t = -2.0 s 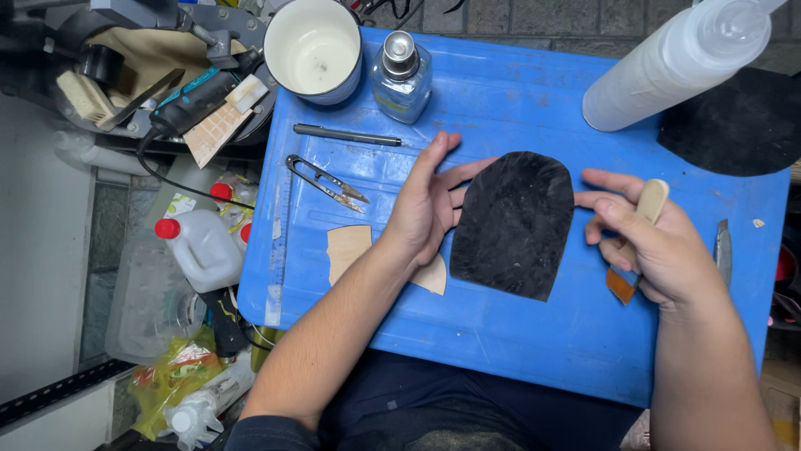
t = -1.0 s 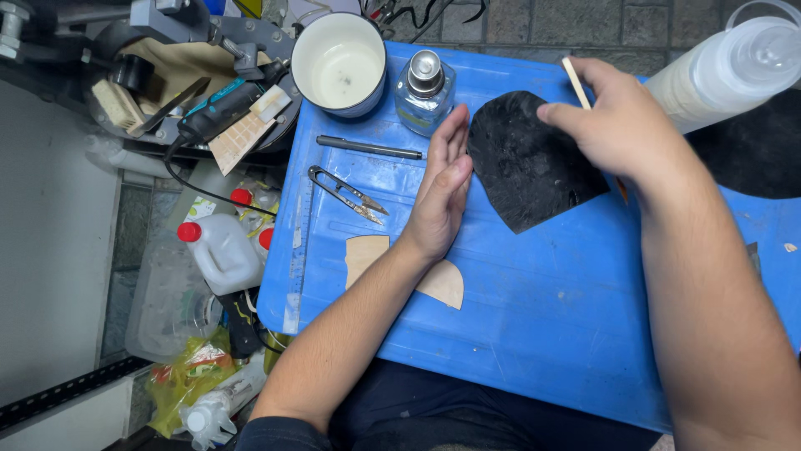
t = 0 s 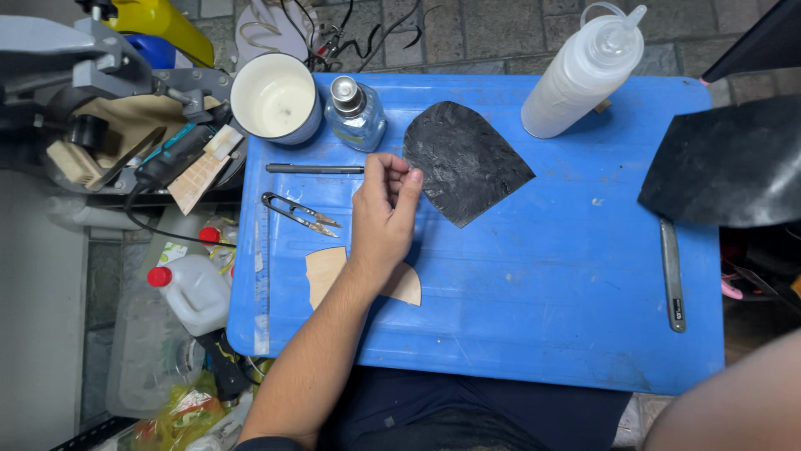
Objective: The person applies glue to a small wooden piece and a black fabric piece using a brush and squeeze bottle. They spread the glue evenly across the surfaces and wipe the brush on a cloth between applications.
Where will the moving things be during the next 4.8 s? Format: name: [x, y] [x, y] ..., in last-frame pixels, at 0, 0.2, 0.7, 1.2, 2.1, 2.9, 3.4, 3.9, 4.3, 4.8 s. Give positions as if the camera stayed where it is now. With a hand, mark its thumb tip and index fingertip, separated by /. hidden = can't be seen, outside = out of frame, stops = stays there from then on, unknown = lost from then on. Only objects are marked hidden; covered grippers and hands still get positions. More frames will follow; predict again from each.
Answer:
black arch-shaped fabric piece: [464, 163] [464, 163] [464, 163] [435, 153] [443, 170] [476, 187] [594, 208] [661, 148] [662, 141] [622, 152]
black arch-shaped fabric piece: [642, 221] [645, 236] [401, 277] [403, 275] [403, 275] [403, 275] [403, 275] [403, 275] [403, 275] [399, 290]
wooden-handled brush with orange bristles: hidden hidden [501, 204] [453, 161] [477, 127] [544, 181] [666, 226] [737, 156] [749, 185] [539, 194]
left hand: [415, 175]/[406, 172] [412, 183]/[421, 186] [370, 235]/[360, 238] [335, 268]/[356, 232] [328, 158]/[371, 177] [401, 168]/[433, 158] [577, 177]/[558, 174] [649, 132]/[609, 112] [645, 177]/[596, 144] [396, 295]/[370, 239]

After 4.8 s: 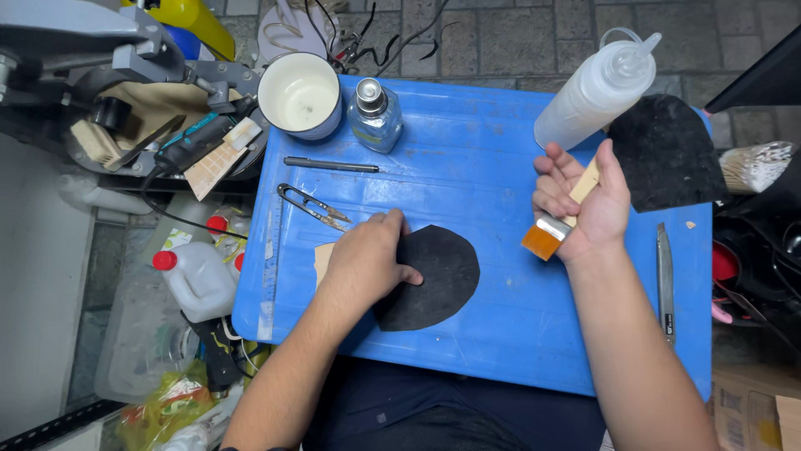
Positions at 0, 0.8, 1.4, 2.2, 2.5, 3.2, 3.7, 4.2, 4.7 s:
black arch-shaped fabric piece: [425, 278] [474, 226] [484, 231] [494, 225] stops
wooden-handled brush with orange bristles: [572, 203] [566, 182] [605, 207] [605, 184] [588, 184] [590, 180] [615, 180] [635, 189] [630, 203]
white plastic glue squeeze bottle: [593, 96] [565, 123] [604, 155] [599, 129] [574, 129] [575, 126] [598, 126] [613, 137] [598, 158]
left hand: [422, 284]/[403, 227] [468, 186]/[456, 182] [490, 197]/[479, 199] [482, 212]/[455, 165] [468, 179]/[462, 162] [461, 170]/[460, 164] [476, 174]/[478, 165] [478, 183]/[480, 174] [471, 219]/[477, 211]
right hand: [613, 142]/[558, 155] [618, 117]/[576, 113] [640, 143]/[581, 148] [592, 135]/[592, 129] [565, 134]/[580, 126] [564, 131]/[582, 125] [578, 131]/[606, 118] [589, 146]/[617, 133] [582, 165]/[598, 155]

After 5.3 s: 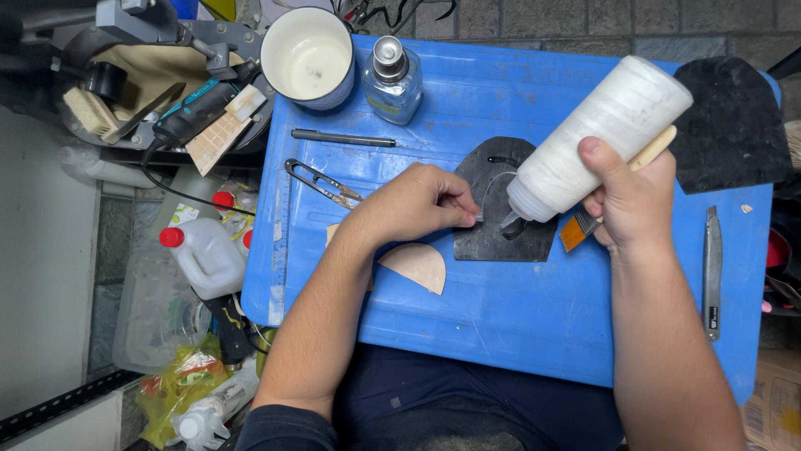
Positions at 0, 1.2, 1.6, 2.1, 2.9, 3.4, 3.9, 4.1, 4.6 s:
black arch-shaped fabric piece: [504, 202] [504, 202] [498, 211] [506, 217] [509, 237] stops
wooden-handled brush with orange bristles: [618, 187] [604, 192] [644, 120] [595, 187] [627, 154] [565, 152] [563, 161] [597, 147] [611, 156]
white plastic glue squeeze bottle: [599, 140] [610, 134] [671, 67] stops
left hand: [471, 224]/[475, 215] [490, 173]/[482, 154] [494, 217]/[475, 150] [494, 212]/[477, 152] [495, 231]/[487, 181] [494, 236]/[487, 185] [494, 236]/[484, 187] [494, 236]/[482, 189] [495, 237]/[474, 192]
right hand: [590, 139]/[591, 136] [678, 117]/[615, 116] [676, 83]/[580, 94] [642, 140]/[610, 145] [593, 155]/[621, 145] [550, 163]/[562, 149] [554, 164]/[570, 149] [566, 155]/[582, 147] [580, 162]/[600, 153]

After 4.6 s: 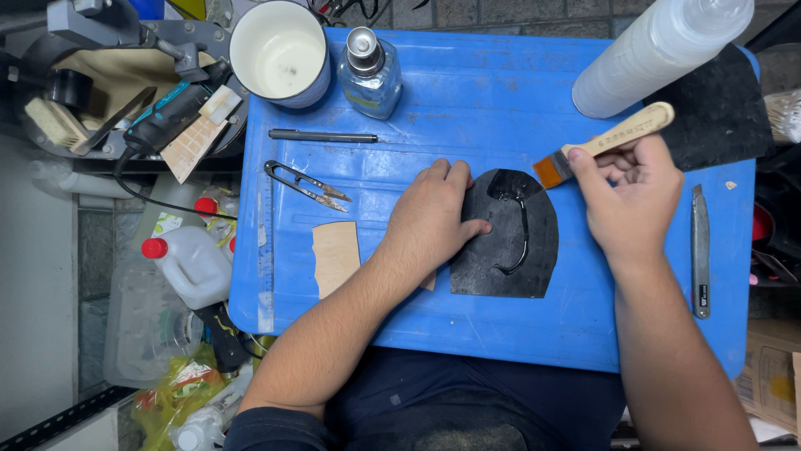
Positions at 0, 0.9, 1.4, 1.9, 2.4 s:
black arch-shaped fabric piece: [504, 234] [519, 238] stops
wooden-handled brush with orange bristles: [603, 144] [604, 157] [638, 158] [650, 171] [590, 179]
left hand: [488, 234]/[465, 189] [494, 242]/[454, 192] [497, 245]/[458, 192] [496, 240]/[494, 143] [488, 247]/[456, 170]
right hand: [572, 152]/[591, 142] [584, 159]/[606, 149] [598, 166]/[617, 159] [604, 171]/[627, 169] [568, 188]/[584, 172]

